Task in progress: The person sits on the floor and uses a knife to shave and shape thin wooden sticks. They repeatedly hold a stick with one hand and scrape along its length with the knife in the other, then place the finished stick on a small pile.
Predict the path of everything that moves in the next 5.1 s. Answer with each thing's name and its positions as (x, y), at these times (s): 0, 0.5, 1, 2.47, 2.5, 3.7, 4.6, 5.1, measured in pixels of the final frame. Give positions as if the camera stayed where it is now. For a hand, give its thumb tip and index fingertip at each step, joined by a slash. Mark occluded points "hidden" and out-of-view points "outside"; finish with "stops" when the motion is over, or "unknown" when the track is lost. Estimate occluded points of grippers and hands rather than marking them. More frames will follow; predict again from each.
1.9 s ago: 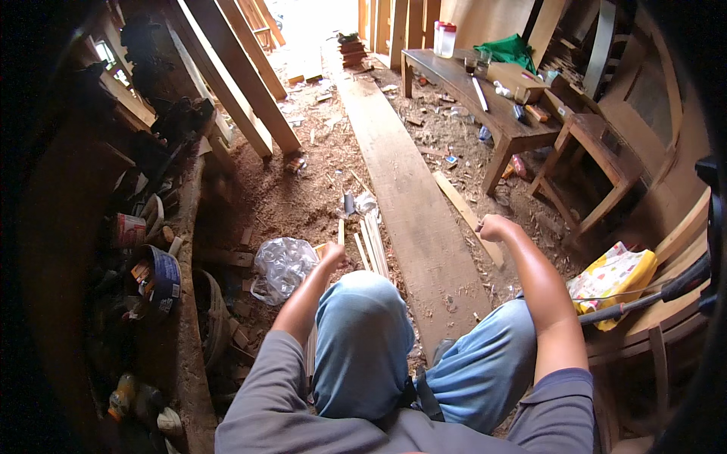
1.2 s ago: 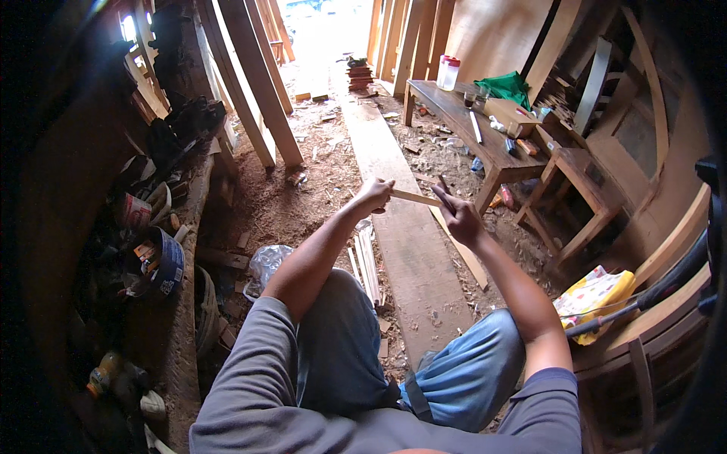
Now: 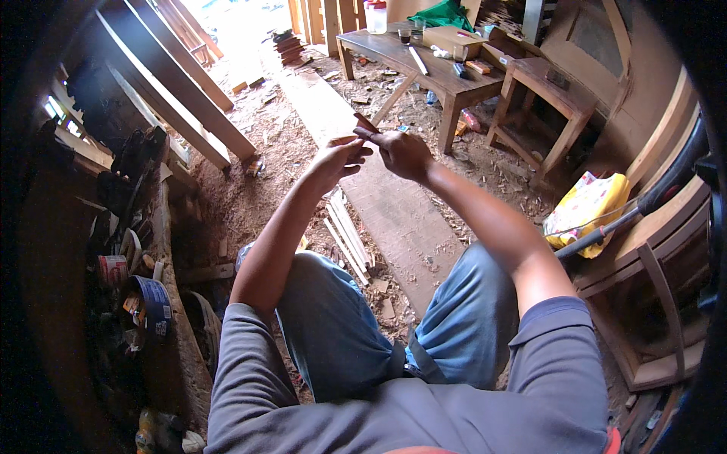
thin flat wooden stick: (386, 108) (391, 129) (389, 118) (378, 153) (376, 154) (355, 208) (353, 212) (353, 216)
small dark knife: (367, 125) (400, 117) (378, 125) (438, 128) (438, 127) (361, 203) (362, 200) (351, 200)
left hand: (361, 138)/(367, 144) (358, 141)/(363, 150) (352, 141)/(358, 146) (341, 161)/(339, 169) (340, 162)/(337, 171) (341, 193)/(347, 201) (336, 188)/(339, 195) (327, 190)/(331, 191)
right hand: (385, 145)/(361, 132) (414, 135)/(394, 116) (393, 140)/(372, 125) (439, 142)/(430, 129) (439, 141)/(431, 130) (358, 212)/(355, 208) (360, 215)/(356, 201) (356, 216)/(345, 199)

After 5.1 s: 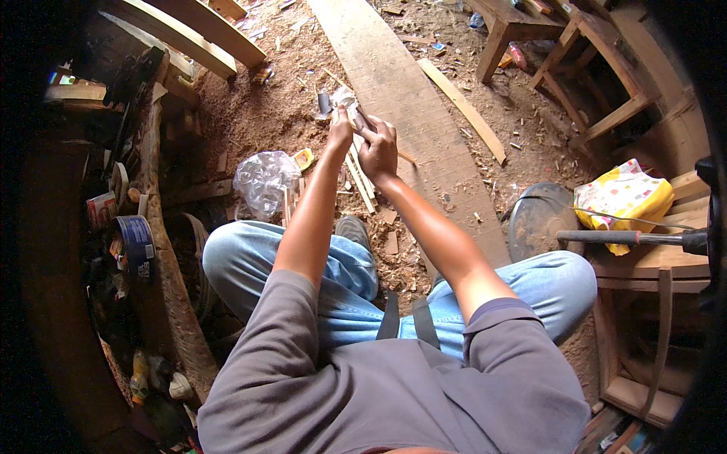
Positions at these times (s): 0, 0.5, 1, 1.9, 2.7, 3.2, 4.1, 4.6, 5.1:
thin flat wooden stick: (366, 136) (371, 141) (369, 140) (374, 149) (368, 153) (368, 152) (372, 151) stops
small dark knife: (365, 118) (364, 118) (371, 125) (378, 140) (371, 144) (386, 148) (385, 147) (400, 152) (394, 150)
left hand: (338, 103)/(344, 104) (341, 108)/(354, 116) (342, 107)/(351, 113) (328, 114)/(340, 120) (320, 122)/(326, 120) (320, 121)/(324, 116) (326, 116)/(330, 111) (330, 113)/(333, 108) (332, 112)/(335, 107)
right hand: (368, 137)/(356, 116) (365, 139)/(357, 124) (374, 144)/(365, 125) (380, 153)/(375, 146) (377, 157)/(370, 141) (387, 163)/(382, 153) (388, 163)/(386, 155) (393, 166)/(393, 164) (396, 160)/(393, 160)

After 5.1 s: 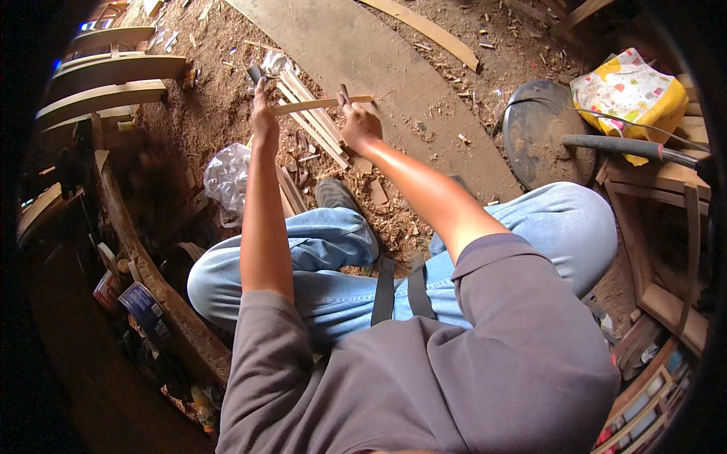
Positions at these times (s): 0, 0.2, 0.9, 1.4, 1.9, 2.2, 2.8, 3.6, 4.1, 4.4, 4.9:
thin flat wooden stick: (320, 103) (320, 104) (315, 108) (319, 110) (324, 107) (327, 104) (329, 101) (336, 97) (337, 98) (340, 95) (335, 99)
small dark knife: (344, 95) (354, 93) (322, 98) (332, 97) (354, 101) (365, 95) (350, 98) (369, 99) (374, 96) (374, 101) hidden
left hand: (255, 91)/(260, 81) (256, 90)/(261, 80) (250, 97)/(253, 84) (267, 78)/(274, 81) unknown
right hand: (349, 106)/(348, 105) (356, 105)/(354, 100) (329, 121)/(323, 112) (336, 118)/(330, 93) (354, 114)/(352, 110) (365, 102)/(361, 94) (355, 113)/(349, 104) (369, 111)/(365, 108) (373, 92)/(364, 111) (371, 98)/(367, 116) (330, 169)/(330, 166)

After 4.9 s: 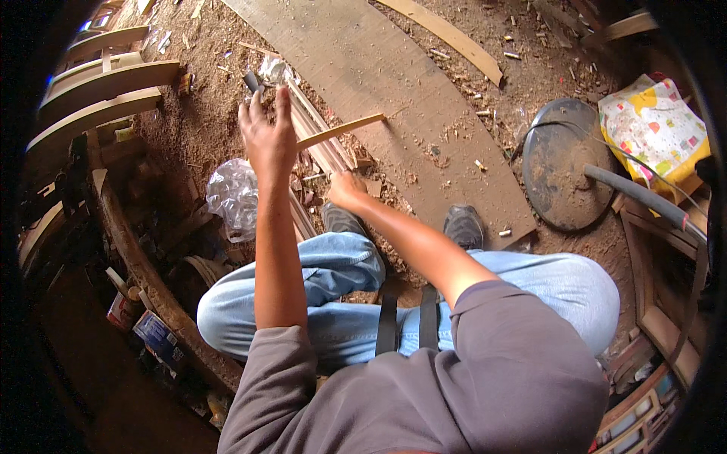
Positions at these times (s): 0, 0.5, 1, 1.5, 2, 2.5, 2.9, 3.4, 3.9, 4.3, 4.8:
left hand: (285, 90)/(254, 95) (265, 89)/(255, 95) (285, 76)/(273, 86) (328, 81)/(305, 85) (317, 89)/(296, 96) (319, 86)/(295, 93) (315, 88)/(294, 96) (312, 85)/(289, 92) (302, 90)/(280, 99) (312, 86)/(290, 93) (310, 86)/(286, 93)
right hand: (337, 189)/(336, 183) (366, 127)/(378, 124) (360, 115)/(371, 121) (351, 116)/(368, 119) (360, 125)/(372, 118) (360, 127)/(370, 120) (359, 126)/(369, 116) (362, 130)/(369, 123) (361, 127)/(370, 119) (362, 123)/(368, 116) (356, 125)/(360, 116)

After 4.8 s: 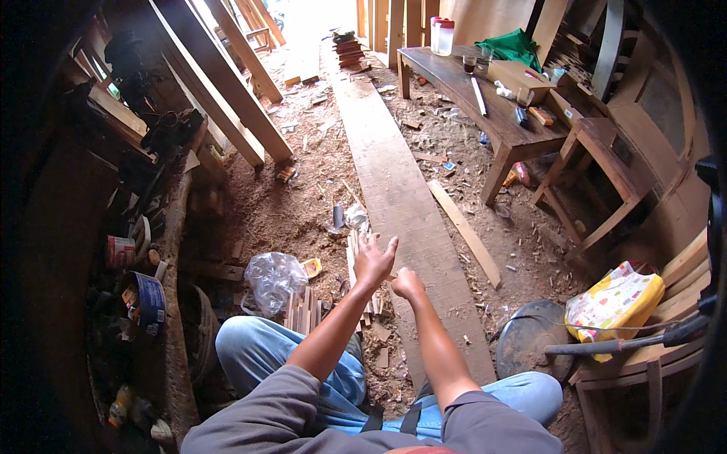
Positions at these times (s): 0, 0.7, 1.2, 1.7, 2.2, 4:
left hand: (396, 241)/(374, 237) (390, 239)/(369, 238) (404, 246)/(385, 248) (388, 229)/(379, 233) (387, 227)/(377, 227) (360, 221)/(352, 224)
right hand: (397, 283)/(400, 279) (397, 284)/(398, 274) (399, 280)/(396, 272) (384, 277)/(384, 276) (390, 273)/(389, 276) (381, 272)/(376, 272)

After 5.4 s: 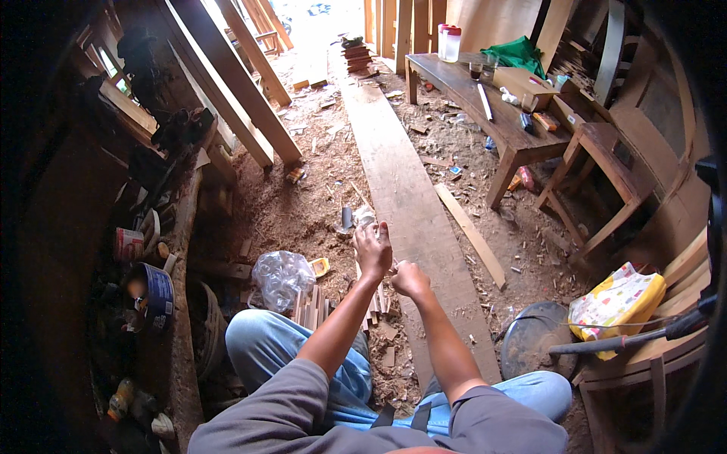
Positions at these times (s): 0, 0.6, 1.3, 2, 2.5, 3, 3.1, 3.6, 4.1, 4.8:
left hand: (380, 225)/(372, 227) (387, 228)/(372, 229) (383, 227)/(369, 229) (390, 229)/(377, 229) (391, 231)/(374, 230) (390, 232)/(369, 228) (381, 232)/(359, 230) (372, 238)/(353, 238) (366, 235)/(356, 240) (390, 236)/(374, 236)
right hand: (395, 276)/(398, 272) (401, 285)/(400, 280) (397, 285)/(398, 280) (401, 284)/(404, 280) (404, 287)/(406, 284) (403, 285)/(406, 283) (398, 287)/(402, 285) (393, 287)/(395, 285) (394, 285)/(398, 283) (410, 290)/(413, 287)

